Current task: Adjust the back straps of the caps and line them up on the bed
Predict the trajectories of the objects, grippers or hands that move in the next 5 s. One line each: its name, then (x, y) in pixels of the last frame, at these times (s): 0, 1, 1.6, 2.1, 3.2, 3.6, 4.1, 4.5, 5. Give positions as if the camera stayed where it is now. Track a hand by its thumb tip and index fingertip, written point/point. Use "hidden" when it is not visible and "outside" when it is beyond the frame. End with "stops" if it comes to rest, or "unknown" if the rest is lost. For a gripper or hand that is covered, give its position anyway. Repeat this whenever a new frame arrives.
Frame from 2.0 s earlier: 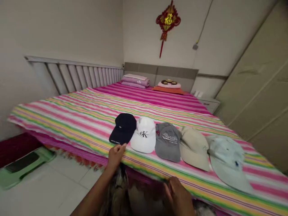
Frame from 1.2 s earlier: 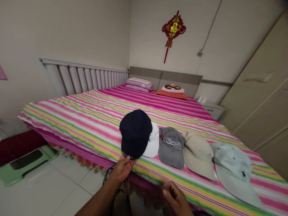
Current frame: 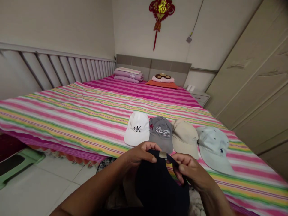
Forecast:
navy baseball cap: (160, 186) (167, 192) (163, 189) (162, 183) (111, 116) (110, 126) stops
white CK baseball cap: (137, 128) (137, 128) (137, 128) (137, 128) (137, 128) (137, 128) (136, 125) (132, 149) (145, 183)
left hand: (155, 163)/(160, 153) (171, 161)/(167, 162) (166, 153)/(164, 154) (155, 167)/(160, 159) (97, 118)/(98, 112) (100, 127)/(100, 124) (124, 135)/(126, 136) (126, 126)/(130, 130) (147, 146)/(151, 138)
right hand: (180, 165)/(169, 165) (176, 160)/(179, 168) (166, 154)/(169, 156) (170, 149)/(173, 152) (152, 161)/(151, 164) (148, 155)/(148, 157) (142, 137)/(145, 138) (150, 172)/(150, 171) (169, 151)/(163, 151)

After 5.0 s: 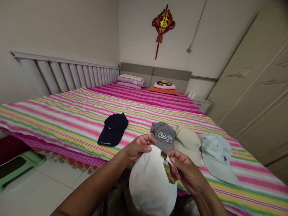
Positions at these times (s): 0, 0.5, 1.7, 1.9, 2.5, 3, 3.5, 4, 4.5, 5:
white CK baseball cap: (151, 183) (171, 196) (156, 186) (162, 183) (157, 169) (113, 103) (112, 117) (112, 128) stops
gray Always baseball cap: (163, 136) (163, 136) (163, 136) (163, 136) (163, 136) (163, 136) (163, 136) (160, 139) (150, 157) (158, 181)
left hand: (151, 150)/(154, 142) (166, 162)/(166, 163) (154, 143)/(155, 144) (147, 144)/(150, 147) (132, 183)/(138, 172) (101, 125)/(101, 117) unknown
right hand: (172, 155)/(166, 156) (173, 157)/(173, 161) (178, 173)/(174, 171) (183, 162)/(181, 161) (182, 145)/(177, 143) (170, 162)/(171, 162) (168, 163)/(170, 163) (167, 153)/(171, 155) (166, 171)/(165, 166) (188, 168)/(170, 164)

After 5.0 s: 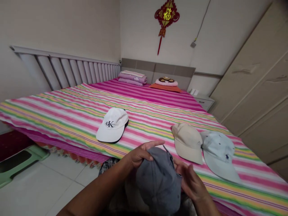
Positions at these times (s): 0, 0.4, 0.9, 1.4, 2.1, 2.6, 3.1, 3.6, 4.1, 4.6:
gray Always baseball cap: (159, 180) (169, 191) (171, 192) (167, 189) (162, 185) (164, 187) (164, 189) (163, 189) (158, 182) (146, 175)
left hand: (153, 160)/(162, 142) (159, 165)/(167, 157) (167, 164)/(168, 164) (164, 165)/(167, 163) (167, 165)/(166, 164) (166, 166)/(166, 166) (167, 167)/(165, 167) (165, 166)/(163, 166) (150, 150)/(150, 149) (136, 151)/(142, 148)
right hand: (189, 166)/(171, 161) (173, 164)/(173, 164) (176, 168)/(171, 161) (174, 173)/(168, 163) (172, 168)/(166, 162) (172, 165)/(170, 169) (172, 167)/(168, 163) (175, 161)/(175, 163) (178, 154)/(180, 162) (157, 159)/(159, 160)

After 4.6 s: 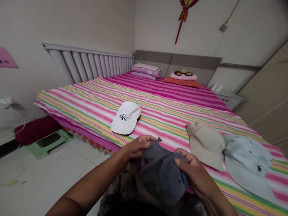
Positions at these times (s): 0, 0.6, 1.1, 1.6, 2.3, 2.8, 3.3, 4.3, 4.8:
gray Always baseball cap: (162, 174) (135, 108) (124, 117) stops
beige baseball cap: (206, 144) (206, 144) (206, 144) (206, 144) (204, 139) (191, 172) (193, 196) (192, 214) (181, 194)
left hand: (150, 146)/(156, 144) (117, 118)/(121, 113) (116, 118)/(118, 116) (112, 120)/(111, 120) (156, 157)/(155, 155) (175, 141)/(177, 135) (188, 163)/(191, 162) (193, 175)/(186, 170) (176, 147)/(172, 149)
right hand: (174, 159)/(174, 160) (161, 78)/(152, 82) (132, 122)/(131, 124) (147, 132)/(148, 134) (206, 156)/(211, 154) (207, 201)/(198, 181) (201, 167)/(198, 169) (199, 170)/(202, 180) (225, 163)/(208, 160)

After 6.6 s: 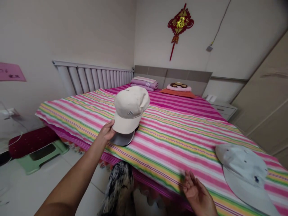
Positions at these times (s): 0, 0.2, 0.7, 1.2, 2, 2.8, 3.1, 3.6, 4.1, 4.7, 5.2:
beige baseball cap: (130, 109) (125, 125) stops
light blue baseball cap: (245, 174) (245, 174) (245, 174) (245, 174) (244, 167) (202, 187) (186, 205) (190, 214) outside outside (179, 212)
left hand: (115, 122)/(117, 118) (113, 130)/(115, 126) (111, 133)/(111, 131) (114, 147)/(115, 147) (136, 178)/(134, 179) (173, 156)/(177, 150) (179, 176)/(185, 167) (179, 174)/(188, 174) (186, 178)/(187, 180) (186, 179)/(185, 178) (171, 163)/(174, 167)
right hand: (194, 178)/(192, 172) (193, 181)/(191, 175) (194, 181)/(192, 175) (189, 176)/(191, 174) (250, 191)/(257, 192) unknown

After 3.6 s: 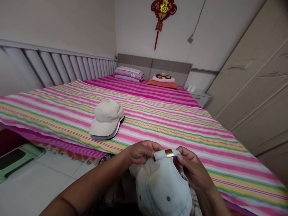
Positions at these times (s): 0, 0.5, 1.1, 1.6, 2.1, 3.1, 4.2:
light blue baseball cap: (163, 186) (155, 193) (154, 193) (153, 187) (145, 170) (149, 139) (130, 111)
left hand: (157, 155)/(165, 154) (163, 158)/(164, 159) (162, 158)/(163, 158) (150, 147)/(154, 151) (143, 131)/(146, 134) (136, 131)/(139, 131) (116, 119)/(118, 111)
right hand: (176, 154)/(177, 159) (171, 158)/(172, 164) (168, 157)/(170, 161) (186, 148)/(188, 154) (166, 163)/(157, 156) (172, 125)/(163, 126) (163, 154)/(163, 157)

